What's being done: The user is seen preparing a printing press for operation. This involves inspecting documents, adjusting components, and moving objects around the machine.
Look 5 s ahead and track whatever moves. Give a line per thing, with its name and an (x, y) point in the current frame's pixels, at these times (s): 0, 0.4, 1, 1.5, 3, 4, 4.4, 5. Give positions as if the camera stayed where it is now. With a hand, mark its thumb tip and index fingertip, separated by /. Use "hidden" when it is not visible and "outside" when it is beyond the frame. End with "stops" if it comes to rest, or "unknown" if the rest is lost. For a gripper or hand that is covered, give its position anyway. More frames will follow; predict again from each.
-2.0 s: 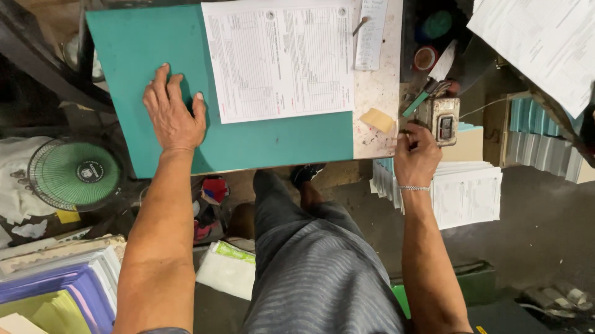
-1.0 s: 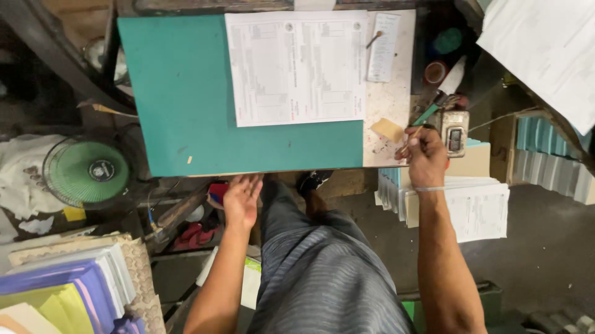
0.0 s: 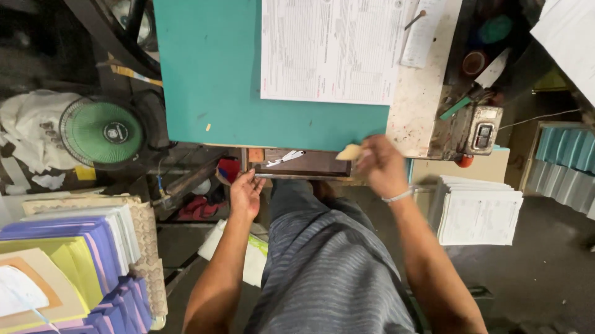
tan piece of tape sheet: (350, 152) (305, 165) (303, 155) hidden hidden hidden hidden hidden
tiny strip of tape: hidden hidden (355, 176) (362, 202) (326, 150) (319, 159) (319, 164) (320, 149)
left hand: (250, 173)/(247, 172) (250, 180)/(249, 179) (269, 170)/(277, 171) (331, 195)/(335, 185) (325, 162)/(328, 163) (319, 166)/(321, 170) (316, 170)/(315, 172) (318, 154)/(322, 161)
right hand: (366, 153)/(365, 148) (323, 175)/(319, 172) (356, 181)/(356, 180) (372, 208)/(371, 204) (327, 163)/(329, 152) (320, 158)/(320, 149) (317, 165)/(320, 159) (318, 151)/(319, 144)

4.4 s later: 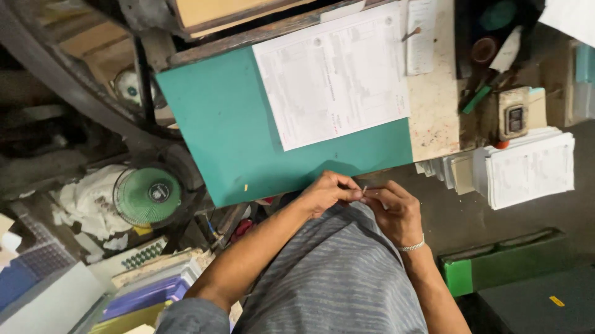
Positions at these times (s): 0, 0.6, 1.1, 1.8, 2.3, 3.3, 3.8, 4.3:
tiny strip of tape: (363, 190) (362, 179) (362, 184) (362, 196) (363, 193) (327, 97) hidden hidden
left hand: (360, 193)/(359, 194) (360, 181)/(364, 184) (357, 183)/(360, 191) (356, 194)/(358, 196) (359, 189)/(362, 192) (323, 97)/(325, 93) outside outside
right hand: (365, 196)/(366, 192) (363, 185)/(363, 180) (373, 184)/(380, 191) (358, 202)/(368, 194) (364, 199)/(365, 189) (394, 161)/(397, 163) (397, 150)/(399, 151) (401, 157)/(403, 159)

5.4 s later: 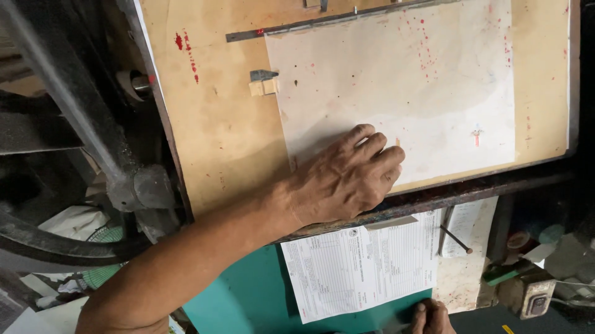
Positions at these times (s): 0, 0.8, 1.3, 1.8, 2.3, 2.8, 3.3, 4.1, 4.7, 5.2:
left hand: (382, 177)/(373, 170) (389, 168)/(376, 174) (384, 165)/(381, 166) (375, 160)/(379, 153) (407, 221)/(403, 187) (414, 250)/(403, 228) (300, 333)/(297, 330) (269, 304)/(248, 305) stops
right hand: (427, 304)/(426, 306) (425, 301)/(424, 302) (417, 296)/(421, 294) (417, 294)/(419, 293) (422, 297)/(422, 297) (420, 294)/(421, 293) (427, 298)/(427, 293) (525, 291)/(536, 301) (504, 288)/(526, 294) (515, 289)/(541, 297)

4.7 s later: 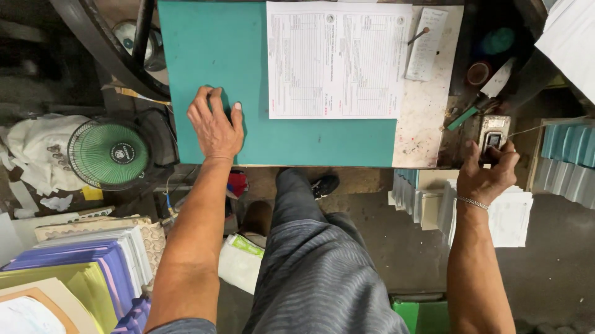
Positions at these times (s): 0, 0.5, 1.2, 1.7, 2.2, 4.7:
large dark metal flywheel: (98, 45) (98, 45) outside outside outside hidden
left hand: (238, 105)/(219, 88) (239, 103)/(220, 85) outside outside outside outside
right hand: (470, 144)/(494, 152) (478, 131)/(502, 133) (465, 137)/(485, 134) (461, 141)/(481, 141) (459, 145)/(476, 147) (469, 131)/(491, 125)

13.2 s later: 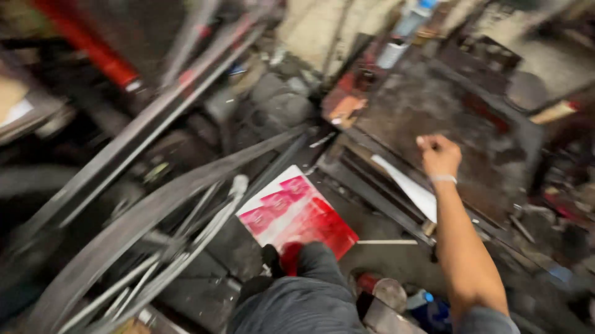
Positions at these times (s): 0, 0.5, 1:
right hand: (423, 141)/(424, 143) (391, 61)/(399, 55) (417, 75)/(415, 70)

